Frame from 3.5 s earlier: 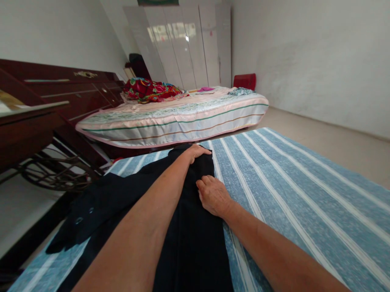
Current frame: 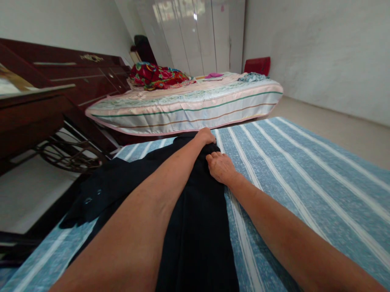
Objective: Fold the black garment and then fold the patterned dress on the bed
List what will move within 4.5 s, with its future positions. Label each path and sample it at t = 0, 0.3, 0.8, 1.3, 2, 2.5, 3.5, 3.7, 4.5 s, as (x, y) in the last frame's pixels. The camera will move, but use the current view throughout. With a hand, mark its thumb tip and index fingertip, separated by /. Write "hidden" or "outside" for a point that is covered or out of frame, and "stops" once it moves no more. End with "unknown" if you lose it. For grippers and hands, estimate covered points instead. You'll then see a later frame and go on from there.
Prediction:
black long-sleeved garment: (188, 225) (188, 226) (191, 223) (178, 224) (176, 225) (175, 225) (177, 232) (177, 234) (170, 246)
left hand: (215, 145)/(213, 140) (215, 141)/(214, 139) (216, 142)/(219, 130) (210, 137)/(210, 129) (199, 156)/(198, 152) (211, 175)/(211, 165) (213, 189)/(208, 159) (213, 186)/(207, 159) (125, 198)/(125, 184)
right hand: (209, 162)/(209, 162) (210, 161)/(209, 161) (216, 151)/(212, 149) (213, 155)/(214, 145) (208, 155)/(211, 149) (209, 155)/(212, 146) (208, 154)/(205, 150) (205, 158)/(205, 152) (207, 160)/(207, 154)

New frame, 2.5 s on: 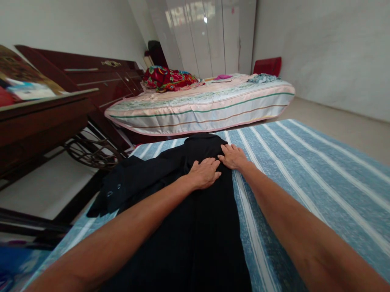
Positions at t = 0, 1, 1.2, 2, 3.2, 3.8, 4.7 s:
black long-sleeved garment: (186, 221) (188, 227) (188, 229) (181, 240) (179, 244) (172, 248) (171, 250)
left hand: (222, 175)/(222, 165) (224, 188)/(218, 159) (224, 186)/(217, 159) (142, 192)/(142, 179) (129, 218)/(121, 209) (51, 211)/(64, 200) (20, 288)/(48, 267)
right hand: (219, 155)/(221, 146) (219, 154)/(215, 150) (215, 158)/(215, 152) (217, 160)/(217, 154) stops

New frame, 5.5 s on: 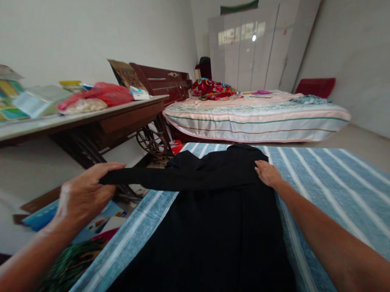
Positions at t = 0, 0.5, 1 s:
left hand: (114, 180)/(122, 169) (112, 198)/(110, 186) (135, 202)/(129, 197)

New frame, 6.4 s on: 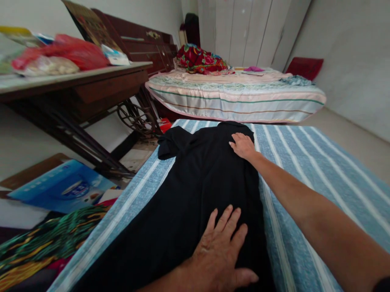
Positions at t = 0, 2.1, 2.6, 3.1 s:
black long-sleeved garment: (207, 197) (193, 223) stops
left hand: (258, 285)/(248, 228) outside/(212, 263) outside/(186, 282) outside

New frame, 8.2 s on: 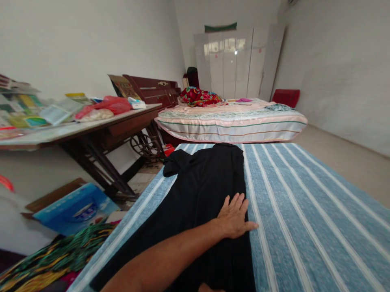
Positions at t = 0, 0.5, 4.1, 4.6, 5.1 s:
black long-sleeved garment: (204, 207) (200, 217) (208, 217) (212, 214) (217, 198)
left hand: (259, 226)/(249, 201) (263, 248)/(252, 215) outside outside (191, 228)/(191, 230)

